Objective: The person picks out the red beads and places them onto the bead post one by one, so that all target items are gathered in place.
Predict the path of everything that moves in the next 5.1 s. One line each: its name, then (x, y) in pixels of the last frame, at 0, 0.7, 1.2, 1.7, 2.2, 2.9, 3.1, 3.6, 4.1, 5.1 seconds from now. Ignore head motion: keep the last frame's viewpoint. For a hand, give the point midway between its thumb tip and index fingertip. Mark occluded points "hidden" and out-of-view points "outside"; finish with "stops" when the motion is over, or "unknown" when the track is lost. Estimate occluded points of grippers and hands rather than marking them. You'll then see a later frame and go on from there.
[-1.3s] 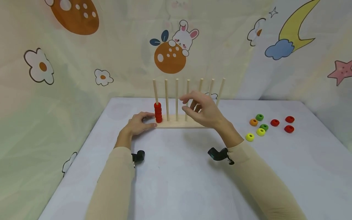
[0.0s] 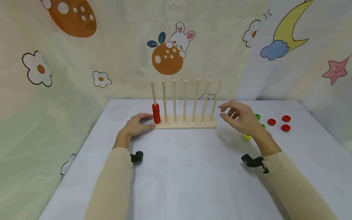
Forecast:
red wooden bead: (285, 128) (285, 128) hidden hidden hidden (283, 129) (282, 131) (280, 128) (272, 121) (242, 115)
right hand: (223, 113) (249, 113) (258, 116) (267, 119) (280, 119) (283, 132) (282, 133) (276, 127) (269, 123) (242, 117)

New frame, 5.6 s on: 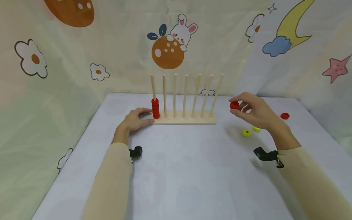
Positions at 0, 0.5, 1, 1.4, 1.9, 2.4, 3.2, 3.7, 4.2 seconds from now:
red wooden bead: (234, 106) (222, 102) (211, 102) (203, 102) (194, 98) (186, 95) (170, 93) (161, 88) (155, 80)
right hand: (233, 108) (221, 105) (210, 104) (201, 105) (193, 101) (185, 97) (170, 95) (162, 89) (154, 80)

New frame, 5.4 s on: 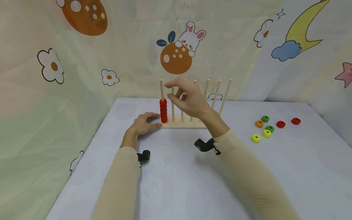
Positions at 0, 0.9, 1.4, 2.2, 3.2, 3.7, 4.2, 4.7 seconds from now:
right hand: (167, 91) (202, 108) (221, 109) (248, 111) (270, 117) (282, 120) (284, 124) (283, 130)

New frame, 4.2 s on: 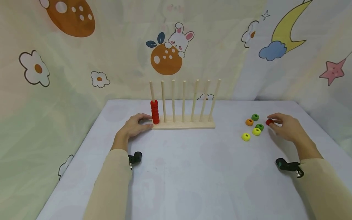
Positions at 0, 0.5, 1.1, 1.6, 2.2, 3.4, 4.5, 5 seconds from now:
red wooden bead: (270, 122) (271, 127) (270, 125) (267, 118) (253, 113) (226, 109) (207, 108) (198, 107)
right hand: (272, 122) (272, 128) (268, 123) (264, 119) (252, 114) (224, 110) (204, 110) (195, 109)

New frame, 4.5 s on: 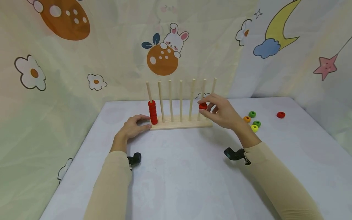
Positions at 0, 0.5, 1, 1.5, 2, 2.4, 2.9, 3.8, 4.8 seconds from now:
red wooden bead: (203, 106) (194, 106) (185, 105) (175, 103) (163, 100) (155, 95) (151, 86) (148, 87) (150, 99)
right hand: (201, 109) (192, 108) (182, 107) (173, 105) (162, 101) (154, 96) (149, 87) (144, 81) (167, 98)

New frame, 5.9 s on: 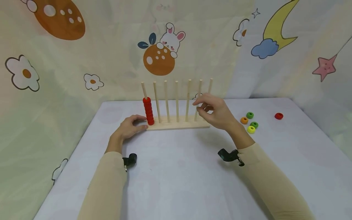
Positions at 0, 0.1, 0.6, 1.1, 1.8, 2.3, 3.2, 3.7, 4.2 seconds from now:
right hand: (198, 108) (202, 108) (216, 108) (233, 110) (250, 112) (262, 109) (271, 113) (274, 113) (274, 115)

